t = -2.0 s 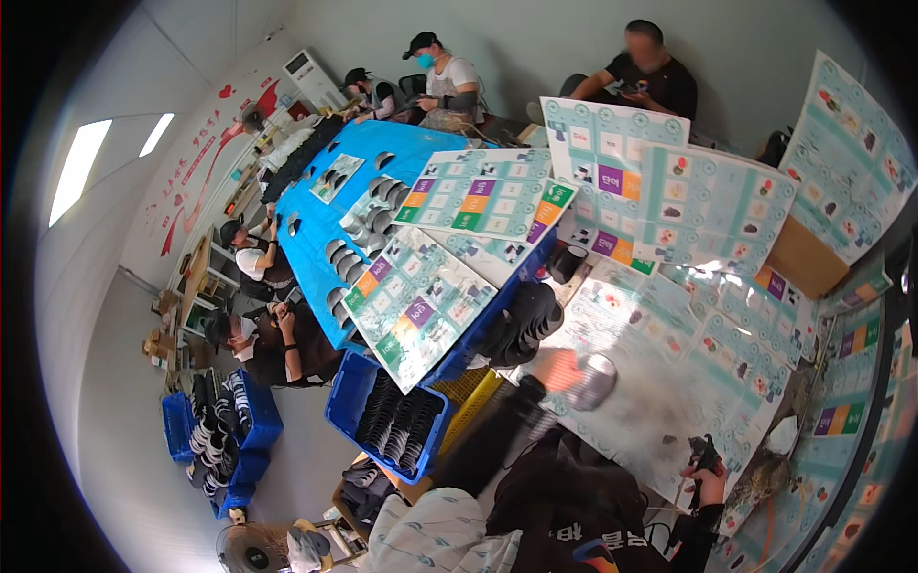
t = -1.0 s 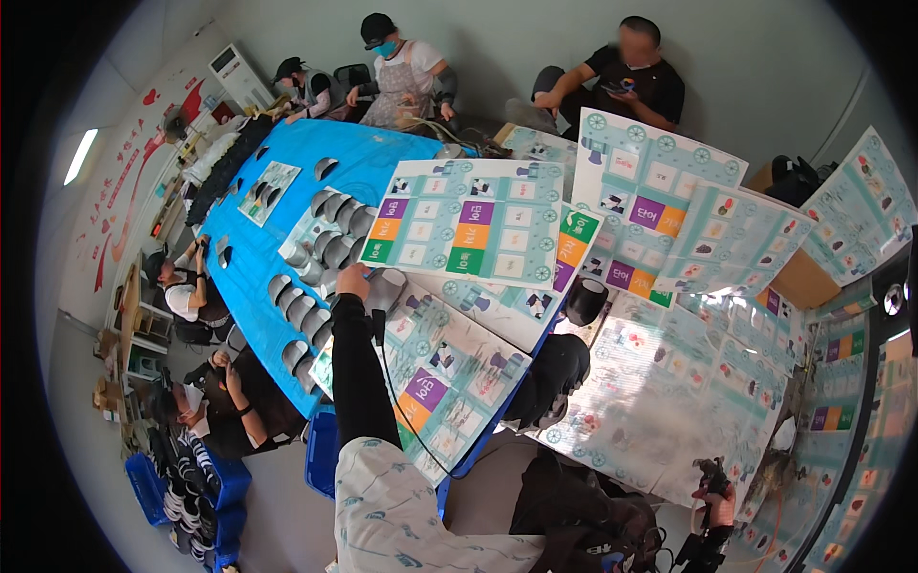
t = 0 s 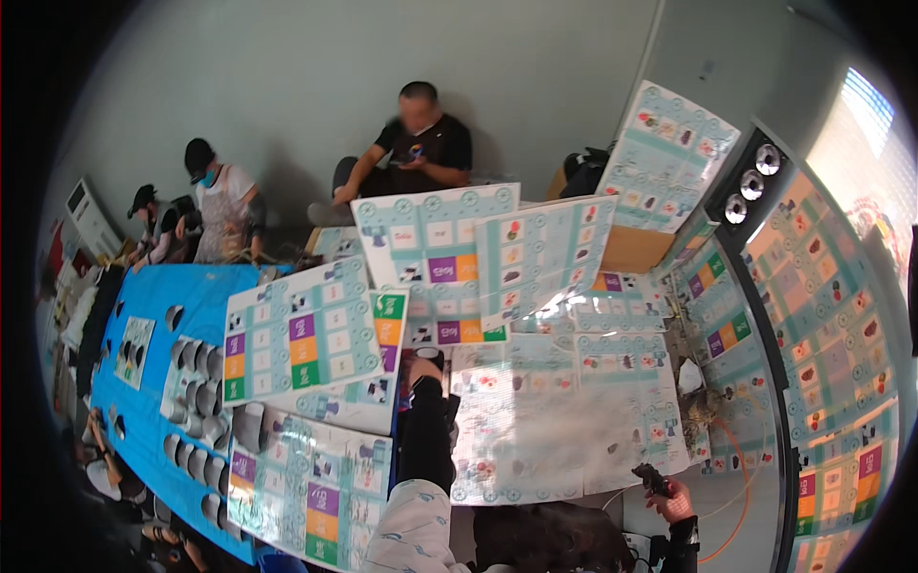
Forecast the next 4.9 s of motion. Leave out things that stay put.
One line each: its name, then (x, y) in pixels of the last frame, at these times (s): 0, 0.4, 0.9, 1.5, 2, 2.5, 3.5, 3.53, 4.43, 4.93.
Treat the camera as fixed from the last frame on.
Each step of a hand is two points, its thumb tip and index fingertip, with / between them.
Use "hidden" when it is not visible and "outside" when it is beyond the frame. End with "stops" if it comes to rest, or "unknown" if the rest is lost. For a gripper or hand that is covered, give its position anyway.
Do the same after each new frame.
spray gun: (653, 480) (655, 472) (630, 448) (645, 447) (647, 445) (649, 449) (628, 450) (630, 449) (670, 445) (659, 439)
curved black toe cap: (427, 361) (466, 361) (537, 487) (579, 456) (581, 453) (590, 457) (587, 452) (587, 452) (630, 442) (634, 441)
left hand: (438, 360)/(420, 357) (456, 365)/(448, 365) (527, 479)/(526, 480) (567, 450)/(558, 448) (570, 448)/(558, 447) (579, 457)/(568, 453) (579, 453)/(566, 447) (579, 454)/(566, 446) (617, 445)/(609, 438) (618, 442)/(610, 436)
right hand: (652, 493)/(652, 483) (652, 487)/(653, 478) (635, 460)/(631, 455) (649, 461)/(644, 456) (651, 459)/(646, 454) (655, 461)/(651, 455) (637, 459)/(631, 455) (638, 458)/(632, 454) (677, 450)/(668, 445) (666, 443)/(656, 437)

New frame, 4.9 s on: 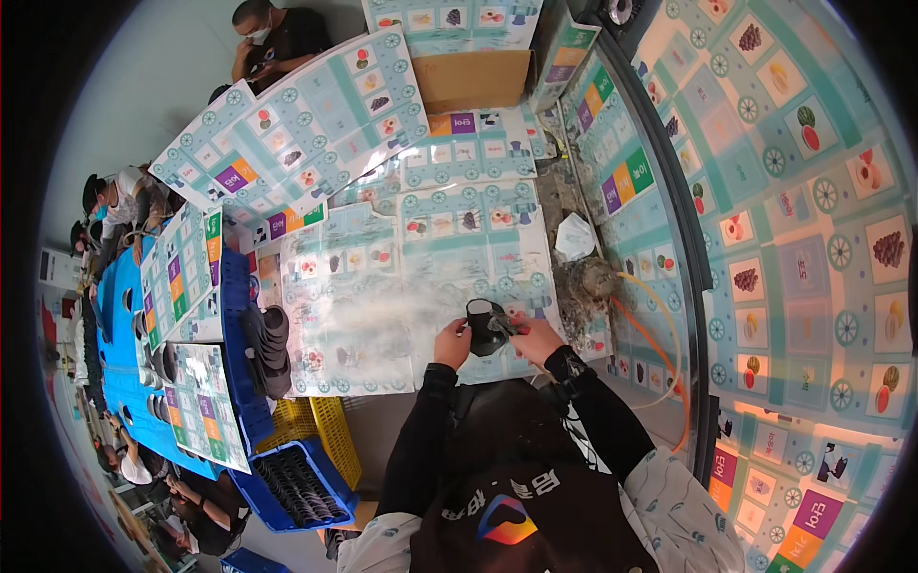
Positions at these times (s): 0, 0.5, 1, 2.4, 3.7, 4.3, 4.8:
spray gun: (506, 328) (503, 319) (515, 319) (522, 337) (491, 320) (489, 339) (488, 331)
left hand: (468, 325)/(463, 316) (469, 325)/(465, 315) (471, 325)/(467, 315) (486, 324)/(473, 317) (431, 324)/(429, 321) stops
right hand: (512, 336)/(508, 323) (511, 329)/(509, 323) (519, 329)/(520, 325) (530, 346)/(532, 339) (497, 329)/(495, 324) (501, 345)/(493, 331) (496, 337)/(492, 327)

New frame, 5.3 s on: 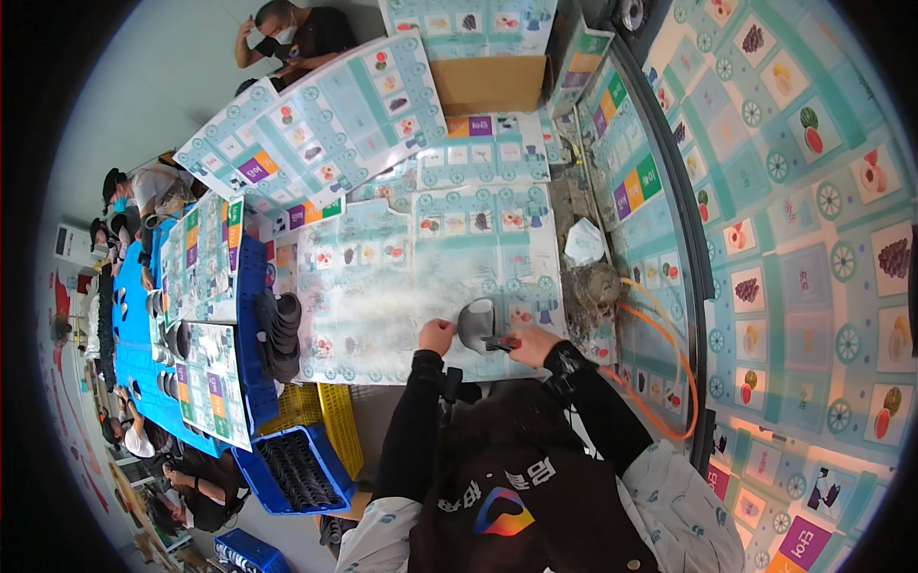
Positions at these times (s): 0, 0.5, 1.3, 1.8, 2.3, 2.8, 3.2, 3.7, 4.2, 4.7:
spray gun: (498, 344) (539, 316) (515, 333) (493, 337) (485, 356) (498, 373) (531, 365) (534, 346) (505, 340) (515, 334)
curved black toe cap: (478, 325) (456, 325) (189, 347) stops
curved black toe cap: hidden hidden hidden hidden (268, 309) (299, 295) (331, 311) (469, 338) (484, 333) (490, 334)
left hand: (452, 320)/(449, 324) (443, 321)/(434, 323) (187, 347)/(187, 344) (181, 332)/(180, 328) (278, 318)/(267, 311) (289, 279)/(290, 283) (321, 317)/(316, 306) (458, 330)/(451, 321) (473, 330)/(468, 324) (476, 331)/(473, 323)
right hand: (515, 350)/(508, 338) (544, 333)/(542, 322) (518, 346)/(516, 337) (495, 359)/(494, 343) (487, 378)/(486, 359) (498, 393)/(498, 374) (525, 382)/(536, 361) (536, 361)/(535, 353) (511, 346)/(515, 342) (514, 342)/(522, 336)

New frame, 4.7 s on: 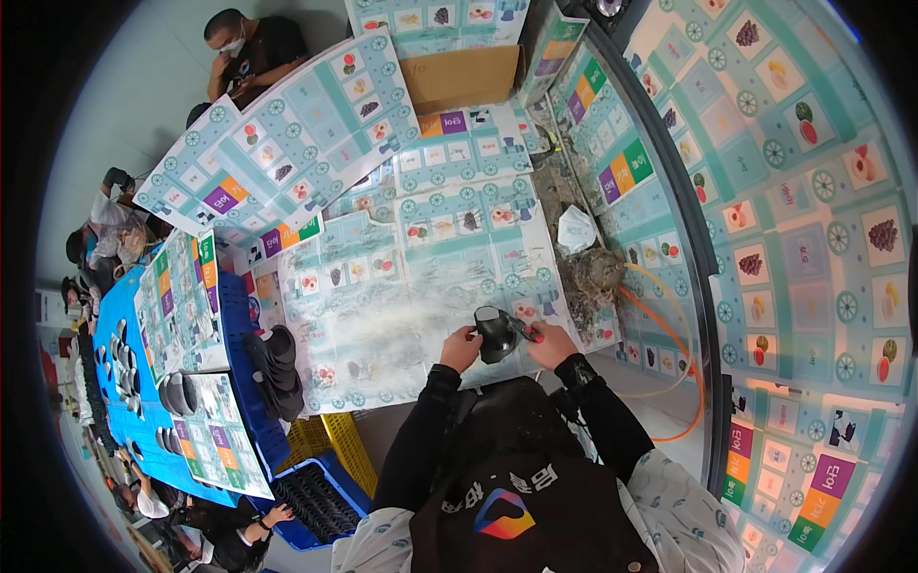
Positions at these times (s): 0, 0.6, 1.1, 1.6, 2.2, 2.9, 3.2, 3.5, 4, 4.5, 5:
spray gun: (524, 331) (518, 333) (520, 332) (527, 338) (531, 336) (520, 345) (520, 354) (519, 346) stops
right hand: (525, 340)/(530, 332) (521, 339)/(523, 331) (524, 338)/(528, 333) (533, 347)/(533, 341) (536, 347)/(538, 338) (533, 353)/(531, 345) stops

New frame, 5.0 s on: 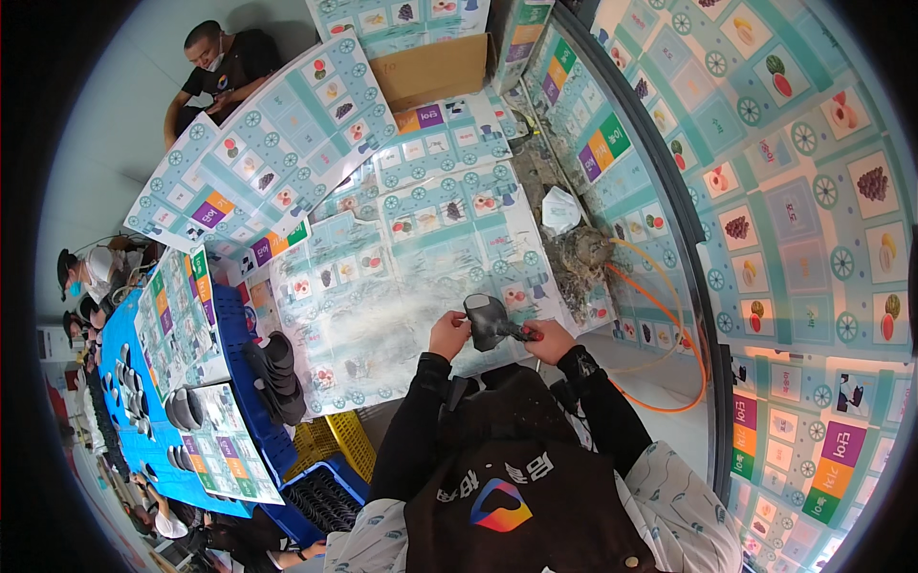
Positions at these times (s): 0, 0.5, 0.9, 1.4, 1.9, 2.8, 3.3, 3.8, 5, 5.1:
spray gun: (514, 331) (523, 317) (516, 343) (491, 318) (490, 317) (496, 328) (542, 288) (512, 307) (474, 269) (468, 259)
curved black toe cap: (487, 320) (490, 320) (489, 319) (475, 323) (473, 324) (473, 323) (435, 328) (208, 412) stops
right hand: (526, 342)/(522, 330) (532, 329)/(535, 322) (530, 348)/(529, 342) (500, 328)/(496, 323) (495, 325)/(493, 315) (508, 331)/(500, 323) (546, 303)/(536, 293) (519, 324)/(511, 311) (486, 282)/(483, 277) (483, 275)/(481, 270)

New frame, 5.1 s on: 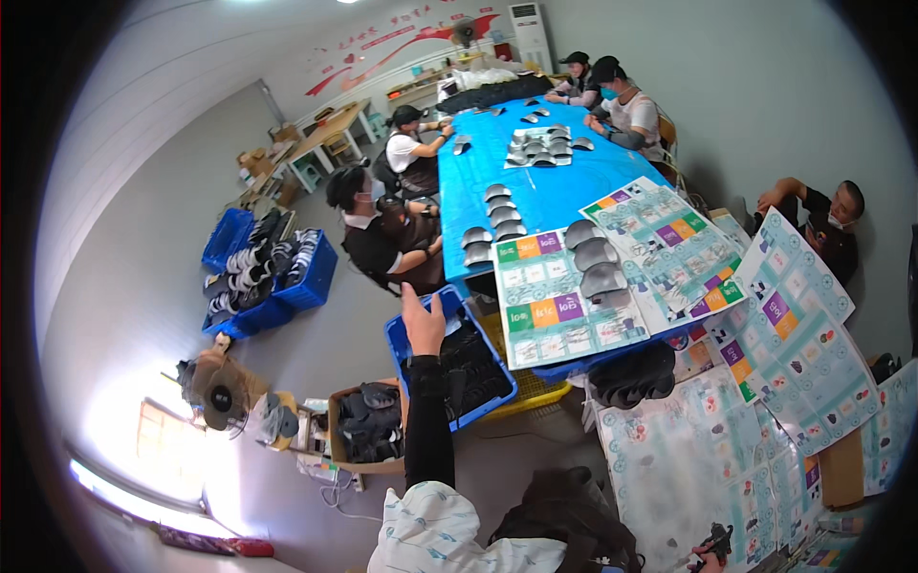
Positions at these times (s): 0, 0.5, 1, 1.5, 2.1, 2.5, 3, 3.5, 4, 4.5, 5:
spray gun: (716, 541) (708, 544) (705, 567) outside outside outside outside outside outside outside outside
curved black toe cap: hidden hidden (672, 399) (662, 384) (685, 405) (679, 554) (677, 561) (672, 566) stops
left hand: (438, 292)/(409, 280) (537, 419)/(547, 421) (609, 432)/(605, 428) (654, 401)/(640, 398) (670, 415)/(666, 421) (653, 546)/(647, 544) (665, 552)/(659, 540) (662, 552)/(651, 546) (667, 554)/(664, 548) (668, 559)/(667, 552) (670, 552)/(668, 547)
right hand: (702, 555)/(705, 552) (700, 550)/(701, 542) outside/(699, 566) outside outside outside outside outside outside outside outside

